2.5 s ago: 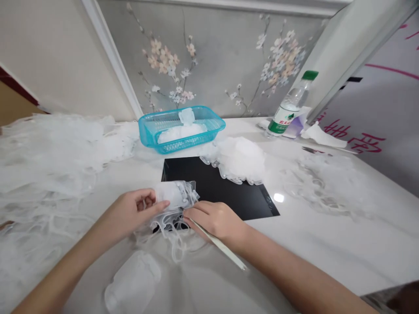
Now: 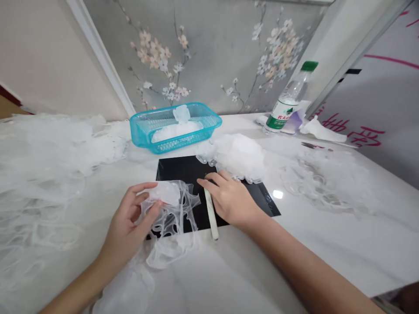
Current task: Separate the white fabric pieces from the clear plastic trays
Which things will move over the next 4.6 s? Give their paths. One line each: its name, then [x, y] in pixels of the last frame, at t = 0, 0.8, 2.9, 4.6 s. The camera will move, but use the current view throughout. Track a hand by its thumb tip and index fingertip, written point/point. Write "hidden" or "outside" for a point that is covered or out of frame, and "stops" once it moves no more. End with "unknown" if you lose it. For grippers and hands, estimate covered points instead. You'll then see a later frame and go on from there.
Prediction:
stringy translucent sheet remnant: [172, 214] [182, 206] [292, 178] hidden
left hand: [162, 204]/[156, 188] [164, 211]/[163, 210] unknown
right hand: [210, 193]/[198, 184] [238, 160]/[233, 163] [307, 161]/[335, 152] [209, 211]/[202, 215]

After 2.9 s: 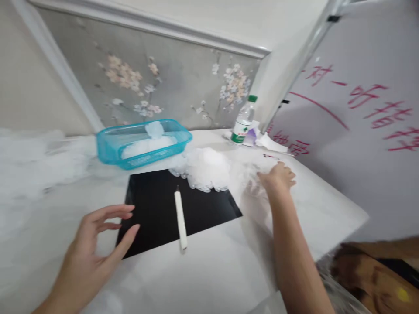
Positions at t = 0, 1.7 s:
white craft knife: [181, 219] [182, 233]
right hand: [260, 171]/[278, 163] [181, 224]/[174, 229]

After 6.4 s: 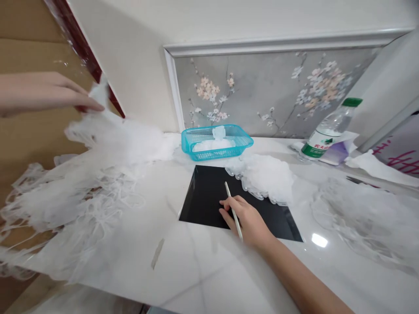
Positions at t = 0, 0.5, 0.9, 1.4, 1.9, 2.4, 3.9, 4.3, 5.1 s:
white craft knife: [234, 211] [252, 203] [244, 204] [271, 271] [268, 247] [218, 185] [241, 201] [232, 201] [223, 206]
translucent molded sheet of tray-shaped pieces: [105, 131] [215, 191] [210, 209] [209, 212] [205, 215] [201, 218] [213, 213] stops
left hand: [104, 109]/[97, 115] [233, 250]/[230, 247] [191, 172]/[187, 170] [192, 166]/[187, 155] [188, 176]/[178, 156] [188, 189]/[185, 186] [210, 183]/[211, 174] [209, 183]/[211, 173] [208, 186]/[212, 176]
right hand: [224, 210]/[227, 214] [234, 197]/[240, 202] [235, 205]/[242, 198] [253, 251]/[261, 257] [238, 208]/[235, 225] [206, 188]/[215, 184] [221, 181]/[216, 177] [215, 186]/[209, 185] [212, 193]/[204, 188]

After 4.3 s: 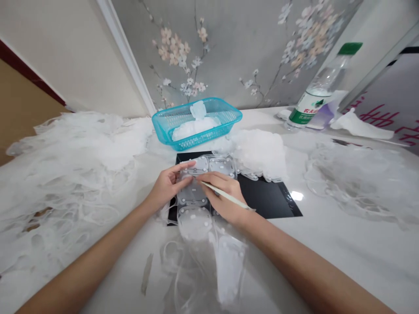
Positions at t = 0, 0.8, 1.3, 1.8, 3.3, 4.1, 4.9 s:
white craft knife: [227, 195] [217, 202] [219, 201] [216, 200] [243, 169] [247, 168] [258, 168]
left hand: [195, 178]/[195, 164] [195, 181]/[197, 167] [194, 181]/[196, 166] [195, 182]/[198, 168] [185, 178]/[187, 175] [206, 200]/[213, 181] [212, 194]/[215, 180]
right hand: [203, 181]/[195, 181] [200, 189]/[190, 185] [201, 190]/[191, 184] [205, 189]/[196, 187] [221, 164]/[219, 165] [223, 160]/[222, 160] [232, 155]/[239, 157]

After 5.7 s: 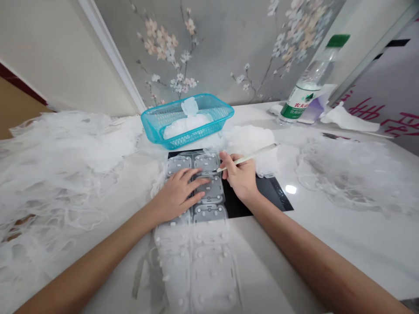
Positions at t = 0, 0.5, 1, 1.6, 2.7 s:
white craft knife: [246, 159] [243, 151] [236, 157] [231, 155] [240, 149]
right hand: [218, 152]/[222, 169] [221, 150]/[219, 169] [212, 157]/[209, 172] [205, 161]/[208, 170] [216, 160]/[224, 173]

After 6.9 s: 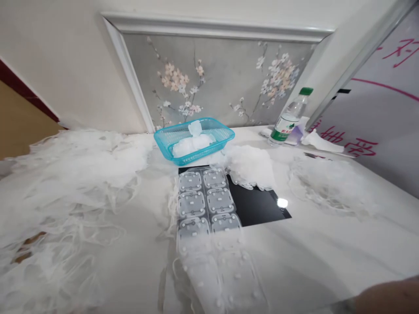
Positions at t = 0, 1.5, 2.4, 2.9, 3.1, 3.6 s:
white craft knife: hidden [272, 177] [253, 196] [253, 202] [254, 204] [258, 207]

